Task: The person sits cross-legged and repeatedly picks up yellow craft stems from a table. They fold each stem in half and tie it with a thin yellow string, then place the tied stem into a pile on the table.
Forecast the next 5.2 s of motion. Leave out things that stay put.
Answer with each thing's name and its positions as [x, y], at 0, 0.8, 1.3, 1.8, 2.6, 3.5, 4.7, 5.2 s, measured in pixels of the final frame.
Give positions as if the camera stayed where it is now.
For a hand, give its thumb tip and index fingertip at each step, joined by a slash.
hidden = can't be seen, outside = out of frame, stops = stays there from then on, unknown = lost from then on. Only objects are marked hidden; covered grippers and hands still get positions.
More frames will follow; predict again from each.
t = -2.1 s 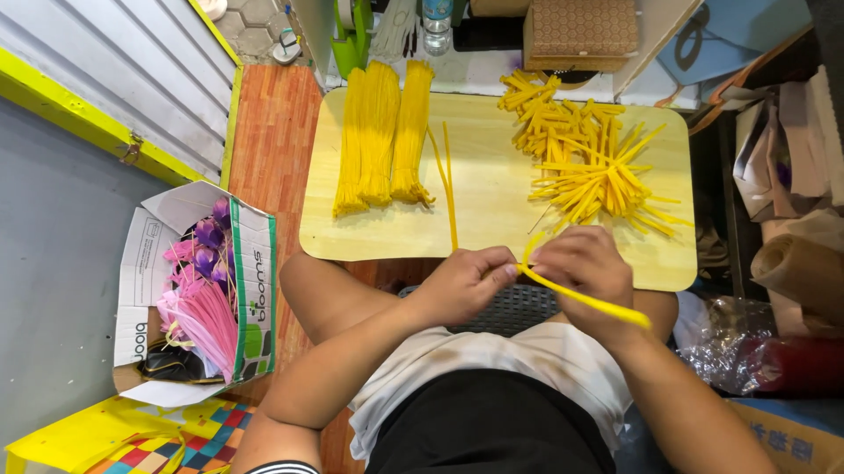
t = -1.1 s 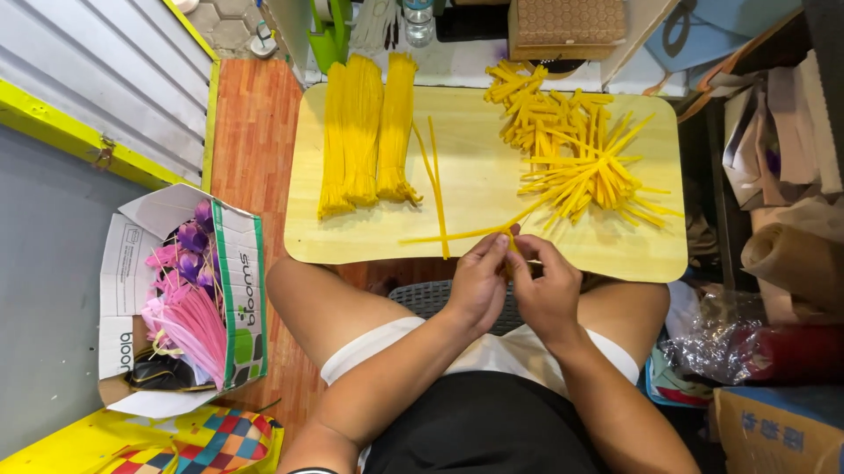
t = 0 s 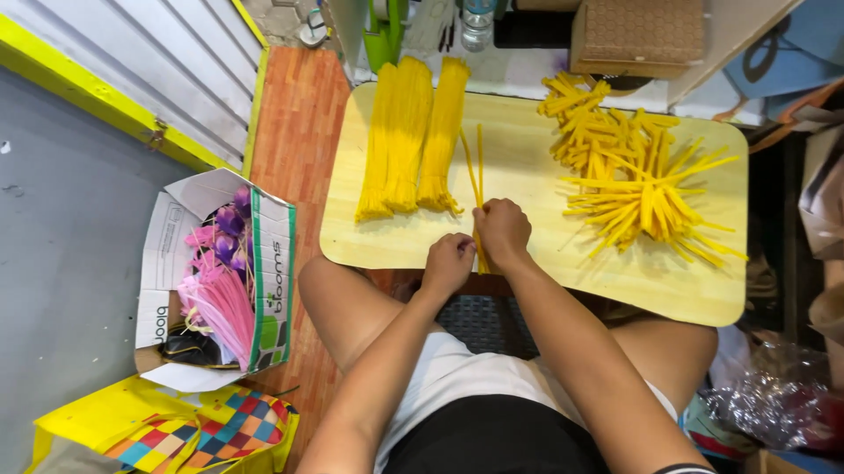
pair of yellow pipe cleaners: [479, 200] [523, 305] [522, 334] [527, 323] [529, 296] [513, 285] [506, 297] [521, 315]
left hand: [472, 245]/[472, 242] [503, 201]/[513, 214] [480, 190]/[488, 213] [528, 220]/[533, 231] [518, 243]/[548, 245] [500, 221]/[499, 227] [505, 219]/[502, 229] [522, 235]/[521, 244]
right hand: [475, 214]/[482, 216] [524, 319]/[530, 302] [535, 350]/[513, 338] [537, 313]/[526, 324] [533, 294]/[523, 311] [539, 291]/[517, 274] [533, 298]/[534, 274] [531, 302]/[514, 301]

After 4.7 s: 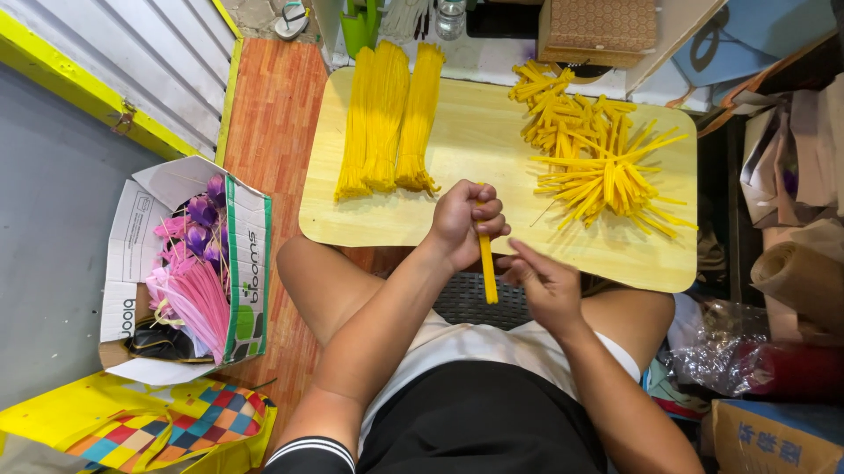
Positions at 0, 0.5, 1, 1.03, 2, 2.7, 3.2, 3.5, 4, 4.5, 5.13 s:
pair of yellow pipe cleaners: [485, 250] [499, 262] [512, 237] [514, 237] [496, 244] [470, 259] [411, 176] [424, 129] [428, 128] [521, 186] [542, 211]
single yellow pipe cleaner: hidden hidden hidden hidden hidden hidden hidden hidden [438, 242] [549, 204] [583, 231]
left hand: [482, 187]/[480, 198] [499, 202]/[498, 212] [515, 219]/[522, 227] [514, 217]/[522, 226] [508, 193]/[524, 225] [478, 239]/[480, 230] [409, 175]/[414, 190] [423, 132]/[430, 146] [426, 133]/[433, 146] [512, 193]/[536, 187] [536, 209]/[547, 228]
right hand: [510, 262]/[510, 240] [508, 262]/[493, 261] [509, 250]/[505, 258] [510, 250]/[506, 257] [497, 255]/[490, 244] [476, 273]/[483, 252] [445, 174]/[444, 165] [419, 181]/[421, 178] [486, 285]/[476, 283] [554, 198]/[552, 198] [556, 219]/[555, 227]

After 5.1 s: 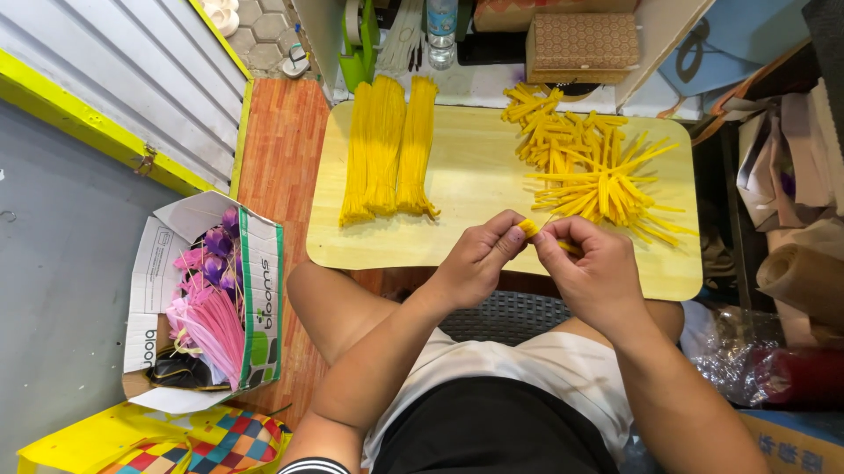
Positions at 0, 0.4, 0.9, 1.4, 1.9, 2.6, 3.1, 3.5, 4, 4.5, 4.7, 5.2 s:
pair of yellow pipe cleaners: [526, 229] [530, 232] [530, 238] [530, 234] [524, 234] [408, 187] [497, 233] [506, 244] [518, 258] [530, 268] hidden hidden
single yellow pipe cleaner: [567, 246] [572, 249] [574, 316] [546, 242] [558, 254] [528, 240] [547, 300] [526, 302] [540, 275] [567, 247] [565, 252] [551, 253]
left hand: [519, 227]/[531, 245] [522, 229]/[533, 246] [527, 241]/[540, 239] [524, 234]/[540, 232] [523, 238]/[539, 233] [421, 188]/[442, 190] [512, 243]/[506, 258] [521, 260]/[520, 271] [521, 259]/[531, 259] [528, 270]/[538, 278] [529, 278]/[533, 287] [514, 273]/[521, 283]
right hand: [539, 236]/[540, 243] [542, 237]/[542, 244] [547, 230]/[535, 246] [552, 239]/[548, 242] [545, 246]/[545, 243] [613, 280]/[615, 268] [560, 226]/[561, 212] [506, 251]/[510, 232] [594, 188]/[577, 195] [674, 182]/[646, 185] [664, 176]/[648, 184] [655, 184]/[637, 188]

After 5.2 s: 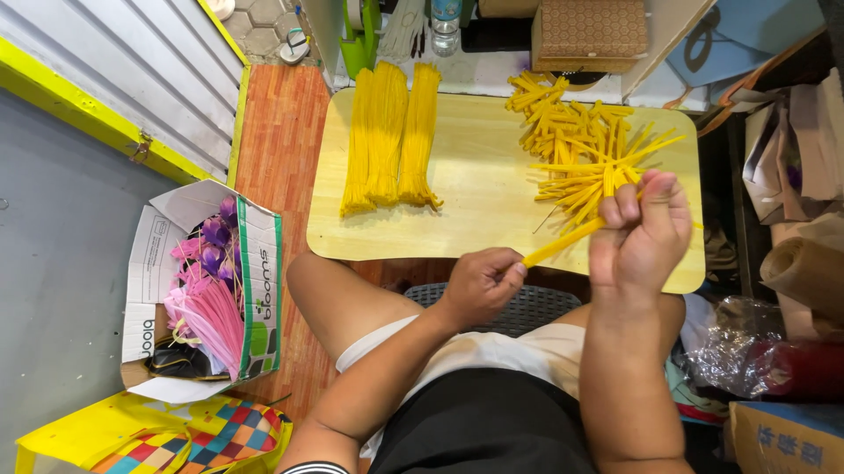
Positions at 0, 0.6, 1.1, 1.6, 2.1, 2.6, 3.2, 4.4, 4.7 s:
pair of yellow pipe cleaners: hidden hidden hidden hidden [525, 285] [523, 281] [528, 281] [450, 258] [437, 254]
single yellow pipe cleaner: [562, 244] [514, 255] [532, 256] [547, 296] [529, 285] [527, 277] [532, 281] [475, 271] [440, 249]
left hand: [524, 264]/[530, 273] [510, 257]/[498, 265] [519, 259]/[503, 254] [525, 300]/[502, 292] [523, 291]/[504, 298] [522, 290]/[501, 283] [524, 288]/[515, 279] [481, 274]/[483, 279] [442, 250]/[448, 252]
right hand: [672, 174]/[653, 178] [523, 257]/[532, 253] [528, 257]/[511, 278] [529, 295]/[525, 297] [575, 262]/[571, 257] [525, 282]/[521, 282] [538, 276]/[530, 275] [530, 272]/[531, 267] [527, 226]/[537, 245]

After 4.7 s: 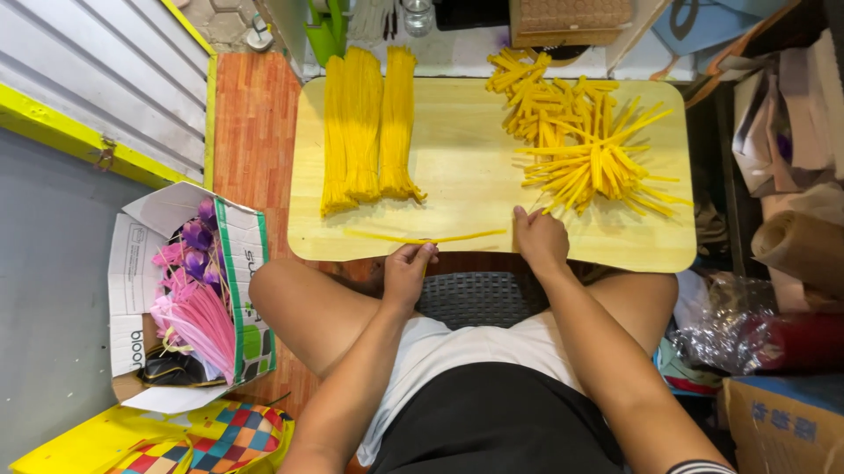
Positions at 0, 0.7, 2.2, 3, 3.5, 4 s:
pair of yellow pipe cleaners: [425, 246] [425, 269] hidden hidden hidden [491, 292]
single yellow pipe cleaner: [427, 241] [427, 242] [477, 244] [504, 307] [481, 297] [468, 288]
thin wooden skewer: [534, 204] [513, 210] [459, 331] [520, 277] hidden hidden
left hand: [430, 243]/[436, 244] [429, 243]/[436, 243] [466, 233]/[469, 227] [503, 328]/[504, 316] [480, 302]/[478, 295] [473, 297]/[474, 292]
right hand: [516, 210]/[527, 228] [509, 266]/[500, 257] [532, 295]/[534, 300] [534, 271]/[541, 273] [516, 287]/[517, 293] [506, 298]/[509, 300]

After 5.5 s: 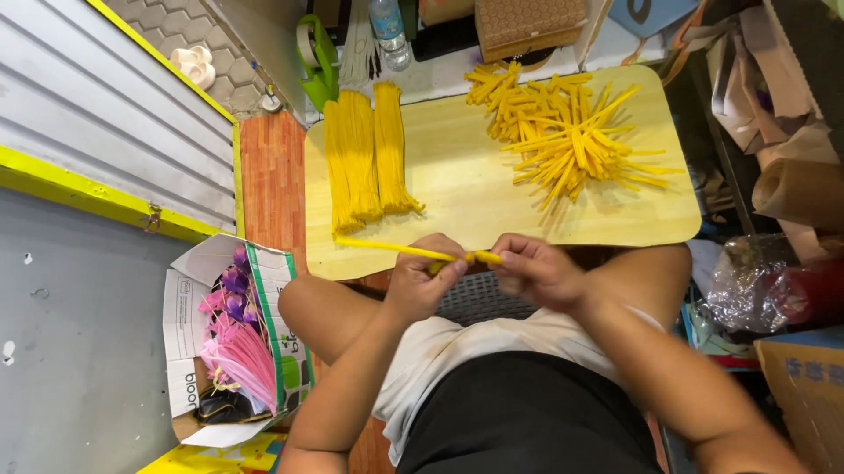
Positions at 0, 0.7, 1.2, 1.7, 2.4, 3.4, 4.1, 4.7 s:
pair of yellow pipe cleaners: [485, 258] [490, 275] [447, 263] [478, 271] [498, 309] [503, 291] [499, 278] [510, 311]
single yellow pipe cleaner: [429, 254] [446, 253] [434, 253] [454, 277] [450, 266] [489, 283] [487, 268] [489, 297]
thin wooden skewer: [442, 270] [431, 301] [423, 237] [437, 248] [442, 297] [472, 295] [450, 271] [468, 310]
left hand: [465, 261]/[471, 263] [472, 281]/[482, 283] [477, 255]/[477, 247] [468, 269]/[470, 261] [441, 269]/[439, 259] [466, 283]/[476, 279] [476, 291]/[482, 285] [472, 287]/[475, 287]
right hand: [499, 257]/[490, 261] [502, 264]/[496, 278] [487, 253]/[474, 251] [495, 253]/[489, 246] [493, 279]/[484, 279] [506, 275]/[506, 275] [502, 260]/[502, 261] [507, 291]/[509, 291]

